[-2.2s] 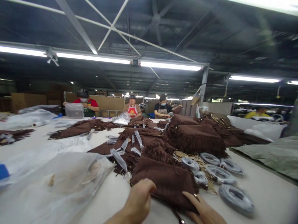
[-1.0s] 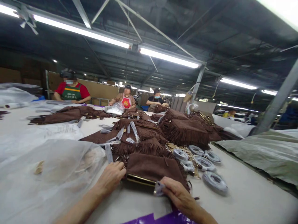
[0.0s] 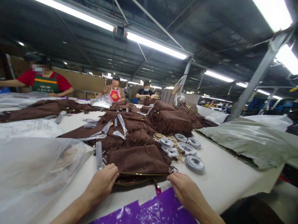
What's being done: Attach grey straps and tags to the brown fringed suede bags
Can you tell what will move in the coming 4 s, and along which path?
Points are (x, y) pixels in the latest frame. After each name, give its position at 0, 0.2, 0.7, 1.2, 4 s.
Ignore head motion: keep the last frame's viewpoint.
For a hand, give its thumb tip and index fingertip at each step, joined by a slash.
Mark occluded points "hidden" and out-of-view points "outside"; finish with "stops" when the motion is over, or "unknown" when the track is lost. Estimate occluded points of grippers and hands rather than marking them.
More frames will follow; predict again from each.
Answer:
brown fringed suede bag: (139, 164) (136, 165) (140, 170) (127, 170) (140, 169)
left hand: (116, 173)/(115, 181) (116, 173)/(115, 181) (120, 184)/(118, 183) (80, 222)/outside (145, 198)/(151, 188)
right hand: (174, 182)/(167, 184) (162, 188)/(156, 192) unknown

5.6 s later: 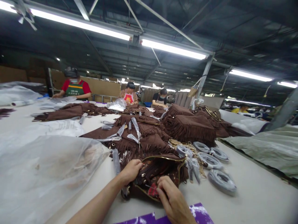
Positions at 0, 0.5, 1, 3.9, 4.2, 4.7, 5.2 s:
brown fringed suede bag: (156, 175) (156, 175) (158, 174) hidden (169, 171) (170, 172) (171, 174)
coiled grey wrapped strap: hidden hidden hidden (121, 159) (122, 162) (136, 157) (138, 158)
left hand: (144, 165)/(142, 170) (143, 166)/(142, 170) (142, 167)/(141, 170) (129, 167)/(135, 157) (129, 165)/(134, 158) (140, 164)/(142, 163) (141, 168)/(145, 167)
right hand: (161, 187)/(161, 195) (150, 183)/(149, 190) (144, 182)/(141, 180) unknown

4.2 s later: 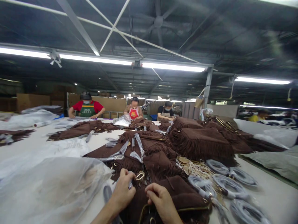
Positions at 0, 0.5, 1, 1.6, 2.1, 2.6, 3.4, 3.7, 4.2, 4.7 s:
brown fringed suede bag: (173, 200) (175, 202) (176, 204) (171, 207) (169, 219) (170, 213) (169, 212) (167, 212) (165, 213) (164, 216)
coiled grey wrapped strap: (122, 186) (137, 180) (139, 181) (139, 190) (131, 192) (128, 193) (125, 190) (124, 192) hidden hidden
left hand: (129, 189)/(136, 181) (141, 189)/(143, 188) (142, 194)/(146, 193) (142, 177)/(142, 183) (155, 201)/(153, 205) (151, 186)/(149, 196) (146, 180)/(142, 187) (146, 180)/(141, 187) (146, 177)/(141, 182) (150, 187)/(148, 191)
right hand: (146, 190)/(145, 193) (146, 190)/(149, 193) (147, 191)/(152, 190) (157, 185)/(157, 183) (168, 188)/(167, 192) (167, 213)/(158, 212) (159, 216)/(155, 202) (154, 213)/(151, 217) (162, 195)/(161, 200) (162, 197)/(163, 202)

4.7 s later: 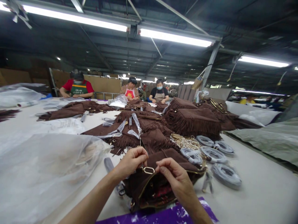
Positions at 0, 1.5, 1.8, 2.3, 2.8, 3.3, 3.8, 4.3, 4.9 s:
brown fringed suede bag: (161, 178) (159, 174) (158, 172) (160, 173) (160, 173) (162, 175) (160, 170) (162, 166) (162, 168)
coiled grey wrapped strap: hidden (179, 223) (179, 223) (179, 223) (179, 223) (179, 222) (166, 200) (166, 197) (161, 199)
left hand: (148, 157)/(147, 160) (144, 178)/(151, 177) (149, 182)/(151, 175) (148, 180)/(151, 180) (144, 185)/(152, 186) (144, 182)/(148, 188) (149, 163)/(150, 168) (163, 176)/(159, 176) (162, 175)/(158, 175)
right hand: (160, 165)/(160, 168) (164, 186)/(161, 193) (164, 191)/(161, 197) (161, 193)/(157, 201) (156, 190)/(156, 195) (156, 190)/(154, 195) (163, 177)/(158, 172) (163, 169)/(158, 161) (162, 174)/(160, 176)

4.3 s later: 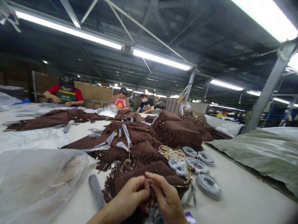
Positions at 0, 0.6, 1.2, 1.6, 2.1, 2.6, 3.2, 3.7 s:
coiled grey wrapped strap: (155, 216) (150, 220) (150, 221) (150, 223) (150, 223) outside (157, 222) (162, 215)
left hand: (152, 192)/(148, 193) (151, 192)/(148, 192) (149, 190)/(153, 182) (151, 191)/(154, 184) (149, 193)/(153, 186) (150, 192)/(153, 190) (148, 195)/(154, 191) (139, 194)/(147, 201)
right hand: (152, 184)/(147, 176) (151, 190)/(149, 193) (155, 190)/(152, 193) (154, 191)/(149, 196) (154, 192)/(150, 198) (153, 191)/(150, 200) (156, 214)/(153, 197) outside/(163, 222)

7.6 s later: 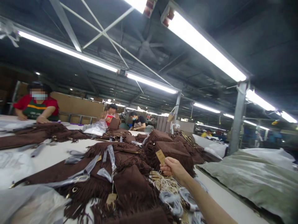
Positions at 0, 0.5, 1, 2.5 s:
brown fringed suede bag: (137, 218) (137, 218) (137, 218) outside
kraft paper tag with string: (161, 157) (153, 183) outside outside
right hand: (162, 158)/(165, 164) (160, 188)/(159, 195) outside outside

